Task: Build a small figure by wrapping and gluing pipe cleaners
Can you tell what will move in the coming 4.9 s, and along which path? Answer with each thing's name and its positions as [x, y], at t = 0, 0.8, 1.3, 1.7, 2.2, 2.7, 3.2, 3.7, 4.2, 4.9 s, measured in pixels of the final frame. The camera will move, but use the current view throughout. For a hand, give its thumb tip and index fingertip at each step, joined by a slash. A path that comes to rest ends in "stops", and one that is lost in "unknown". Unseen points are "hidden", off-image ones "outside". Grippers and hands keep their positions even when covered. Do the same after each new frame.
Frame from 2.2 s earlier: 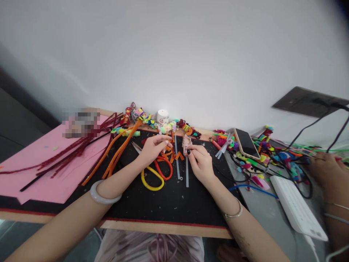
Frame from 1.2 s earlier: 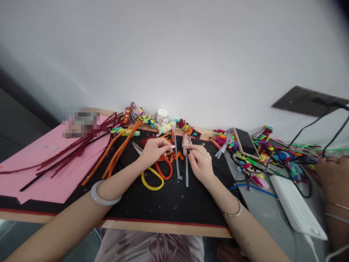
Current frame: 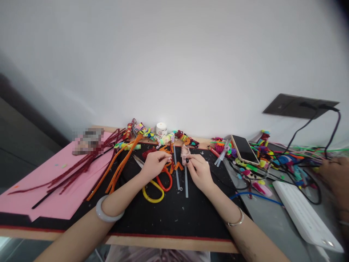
small folded orange pipe cleaner piece: [172, 166] hidden hidden hidden hidden [176, 167] [178, 163] stops
left hand: [170, 157]/[173, 160] [167, 157]/[171, 154] [175, 170]/[169, 167] [175, 168]/[169, 166] [175, 171]/[169, 169] [177, 165]/[174, 166] [176, 164]/[179, 161] [175, 161]/[179, 158] [175, 166]/[182, 159] [174, 162]/[177, 155]
right hand: [189, 162]/[185, 166] [190, 162]/[186, 166] [190, 161]/[186, 166] [189, 162]/[185, 166] [188, 163]/[184, 166] [180, 169]/[179, 166] [183, 165]/[179, 164] [185, 164]/[180, 162] [183, 165]/[178, 164] [186, 163]/[182, 162]

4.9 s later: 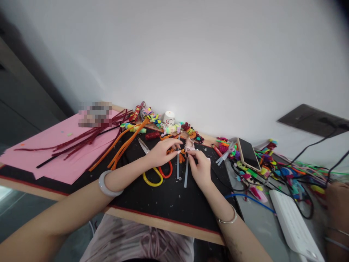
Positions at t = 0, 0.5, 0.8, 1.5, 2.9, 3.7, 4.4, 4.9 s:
small folded orange pipe cleaner piece: [182, 151] [181, 149] [181, 145] [183, 146] [175, 137] stops
left hand: [179, 152]/[183, 145] [179, 151]/[180, 152] [179, 147]/[179, 149] [180, 150]/[180, 152] [172, 141]/[173, 146] stops
right hand: [190, 155]/[186, 153] [190, 155]/[187, 155] [189, 155]/[187, 157] [192, 154]/[190, 155] [196, 159]/[197, 148] [188, 154]/[187, 151] stops

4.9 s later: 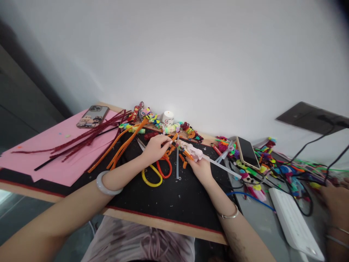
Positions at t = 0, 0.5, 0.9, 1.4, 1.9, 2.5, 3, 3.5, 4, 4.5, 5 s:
small folded orange pipe cleaner piece: [174, 138] [174, 137] [174, 136] [174, 136] [174, 136] [174, 135] [175, 139] [178, 144] [182, 149] [182, 154] [182, 154]
right hand: [187, 155]/[185, 149] [187, 154]/[186, 148] [188, 154]/[187, 148] [189, 154]/[188, 149] [189, 152]/[187, 148] [196, 157]/[196, 149] [201, 160]/[199, 148] [200, 161]/[196, 149] [189, 156]/[188, 144] [187, 156]/[184, 150] [187, 156]/[184, 152]

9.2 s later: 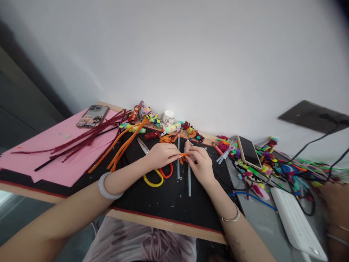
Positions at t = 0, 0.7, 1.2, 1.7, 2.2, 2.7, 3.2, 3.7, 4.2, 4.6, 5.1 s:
left hand: [181, 156]/[180, 156] [181, 158]/[182, 155] [180, 157]/[182, 156] [181, 157]/[182, 157] [181, 158]/[182, 157] [180, 156]/[181, 156] [180, 156]/[181, 155] [180, 155]/[181, 155] [180, 154]/[181, 155] [179, 153]/[180, 154] [177, 148]/[178, 150]
right hand: [188, 156]/[185, 154] [186, 157]/[183, 155] [185, 158]/[182, 157] [186, 157]/[182, 157] [185, 157]/[182, 157] [187, 157]/[183, 154] [187, 157]/[183, 155] [188, 156]/[184, 154] [187, 156]/[184, 155] [188, 155]/[184, 153] [195, 151]/[193, 155]

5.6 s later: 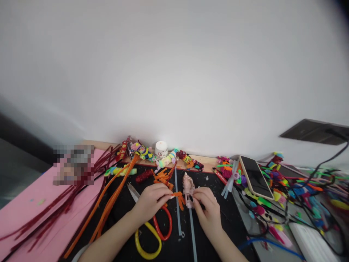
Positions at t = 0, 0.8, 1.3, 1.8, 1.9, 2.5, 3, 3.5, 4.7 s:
small folded orange pipe cleaner piece: [178, 194] [167, 182] [168, 187] [171, 191] [172, 192] [173, 194] [177, 199] [180, 206] [174, 191]
left hand: [172, 195]/[174, 196] [162, 183]/[165, 184] [166, 188]/[169, 187] [168, 191]/[171, 189] [169, 192]/[172, 190] [169, 195]/[172, 194] [171, 200]/[175, 200] [176, 207]/[179, 207] [170, 194]/[172, 195]
right hand: [195, 197]/[192, 201] [197, 196]/[193, 196] [196, 197]/[193, 196] [199, 196]/[195, 190] [200, 196]/[195, 190] [202, 197]/[197, 189] [193, 202]/[189, 195] [188, 206]/[184, 203] [204, 198]/[197, 189]

